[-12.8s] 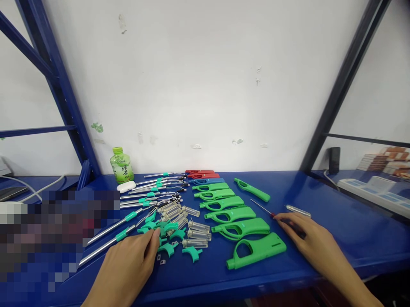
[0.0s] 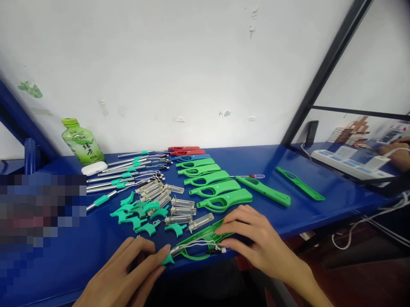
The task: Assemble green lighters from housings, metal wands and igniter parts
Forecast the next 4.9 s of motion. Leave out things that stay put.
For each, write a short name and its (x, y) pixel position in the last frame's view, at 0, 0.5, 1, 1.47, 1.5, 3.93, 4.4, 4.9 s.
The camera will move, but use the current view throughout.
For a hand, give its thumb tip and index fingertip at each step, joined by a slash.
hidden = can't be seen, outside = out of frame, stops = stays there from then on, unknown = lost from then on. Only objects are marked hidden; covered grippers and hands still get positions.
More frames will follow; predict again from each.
teal plastic trigger: (148, 229) (148, 229) (148, 229) (148, 229) (148, 229) hidden (198, 244) (198, 242)

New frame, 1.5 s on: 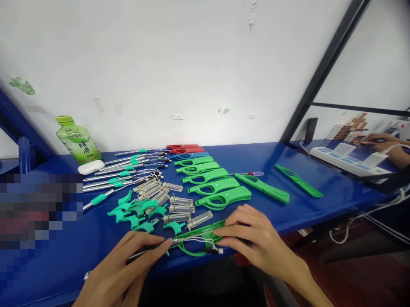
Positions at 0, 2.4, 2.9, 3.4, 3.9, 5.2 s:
teal plastic trigger: (146, 227) hidden (197, 242) (197, 239) (199, 240) (200, 237)

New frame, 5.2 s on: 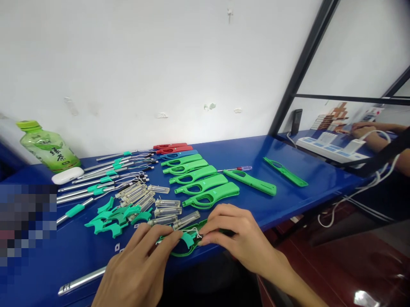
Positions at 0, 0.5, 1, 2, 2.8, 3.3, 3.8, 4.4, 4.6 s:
green lighter housing base half: (197, 235) (198, 234) (198, 234) (198, 233) (197, 234) (198, 235) (195, 236) (189, 239) (189, 239)
left hand: (159, 245)/(180, 233) (159, 244)/(183, 228) (157, 242)/(184, 228) (179, 246)/(185, 231) (179, 248)/(184, 231) (171, 250)/(180, 230) (147, 255)/(159, 240) (115, 232)/(128, 222) (116, 234)/(124, 225)
right hand: (197, 240)/(199, 240) (198, 236)/(198, 237) (198, 236)/(199, 236) (202, 232)/(200, 238) (204, 238)/(199, 237) (204, 236)/(201, 232) (205, 235)/(201, 234) (209, 239)/(203, 219) (219, 269)/(214, 190)

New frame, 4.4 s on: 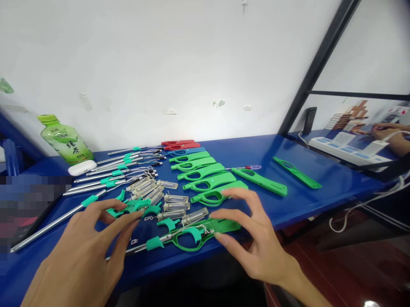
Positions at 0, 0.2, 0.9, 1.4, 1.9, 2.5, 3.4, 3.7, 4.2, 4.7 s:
clear plastic fuel tank: (195, 217) (195, 217) (195, 217) (195, 217) (209, 201) (203, 208) (188, 227) (189, 224) (190, 226) (189, 229)
small metal valve lever: (129, 237) (129, 237) (129, 237) (129, 237) (131, 236) (154, 217) (168, 231) (172, 225) (174, 230) (173, 231)
left hand: (127, 223)/(138, 214) (128, 224)/(134, 217) (130, 224)/(137, 227) (127, 224)/(136, 228) (129, 229)/(133, 237) (149, 227)/(157, 214) (157, 236)/(162, 233) (159, 237)/(165, 232) (168, 234)/(171, 238) (166, 232)/(169, 236)
right hand: (219, 235)/(212, 215) (231, 265)/(225, 186) (205, 211)/(200, 211) (197, 212)/(201, 211) (217, 199)/(208, 191) (205, 213)/(200, 207) (200, 224)/(187, 220) (203, 222)/(189, 220) (205, 227)/(190, 228) (204, 229)/(191, 232)

